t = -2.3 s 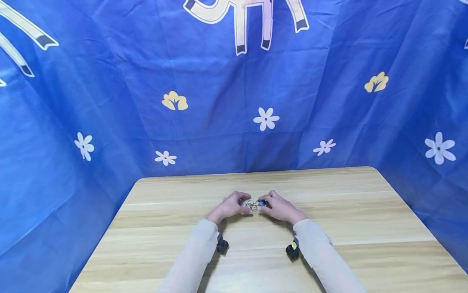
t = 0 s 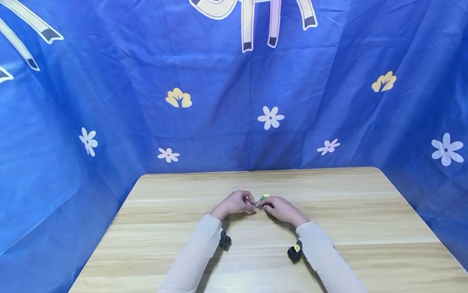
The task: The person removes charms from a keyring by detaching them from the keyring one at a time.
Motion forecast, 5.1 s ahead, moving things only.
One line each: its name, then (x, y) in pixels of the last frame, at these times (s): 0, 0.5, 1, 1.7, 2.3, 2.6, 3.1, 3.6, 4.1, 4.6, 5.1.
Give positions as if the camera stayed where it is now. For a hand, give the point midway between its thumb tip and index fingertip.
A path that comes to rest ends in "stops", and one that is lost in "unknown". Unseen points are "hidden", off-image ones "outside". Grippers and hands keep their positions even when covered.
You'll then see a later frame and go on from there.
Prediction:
left hand: (242, 208) (245, 204) (247, 206) (247, 208) (249, 202) (249, 203) (249, 205) (249, 206) (248, 205) (247, 201) (249, 200)
right hand: (249, 207) (247, 208) (247, 207) (253, 202) stops

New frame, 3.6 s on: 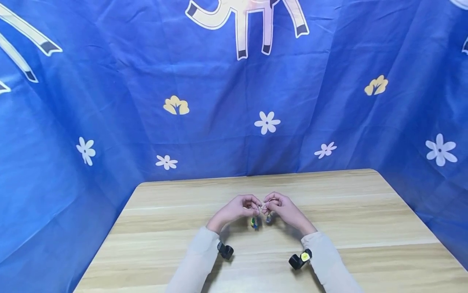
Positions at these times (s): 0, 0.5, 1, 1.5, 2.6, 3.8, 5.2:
left hand: (248, 211) (247, 210) (246, 206) (247, 205) (246, 206) (247, 201) (248, 199)

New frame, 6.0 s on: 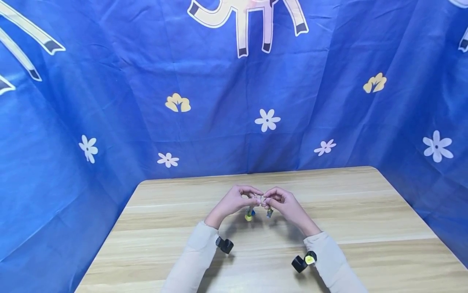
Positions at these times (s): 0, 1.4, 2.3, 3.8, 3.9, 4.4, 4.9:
left hand: (249, 199) (248, 203) stops

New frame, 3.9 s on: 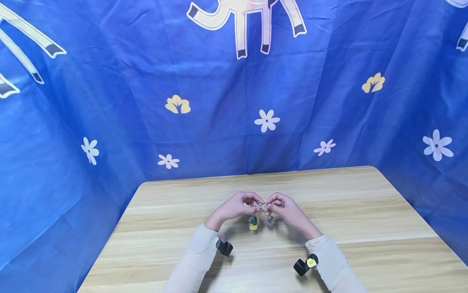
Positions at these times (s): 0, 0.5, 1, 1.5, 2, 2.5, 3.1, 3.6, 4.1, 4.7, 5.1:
gray-blue figure charm with small ring: (270, 217) (270, 218) (269, 215) (269, 214) (271, 217) (269, 216) (276, 216) (277, 215) stops
right hand: (255, 206) (256, 205) (255, 204) (254, 204) (255, 206) (254, 207) (265, 206) (269, 206) (266, 203) stops

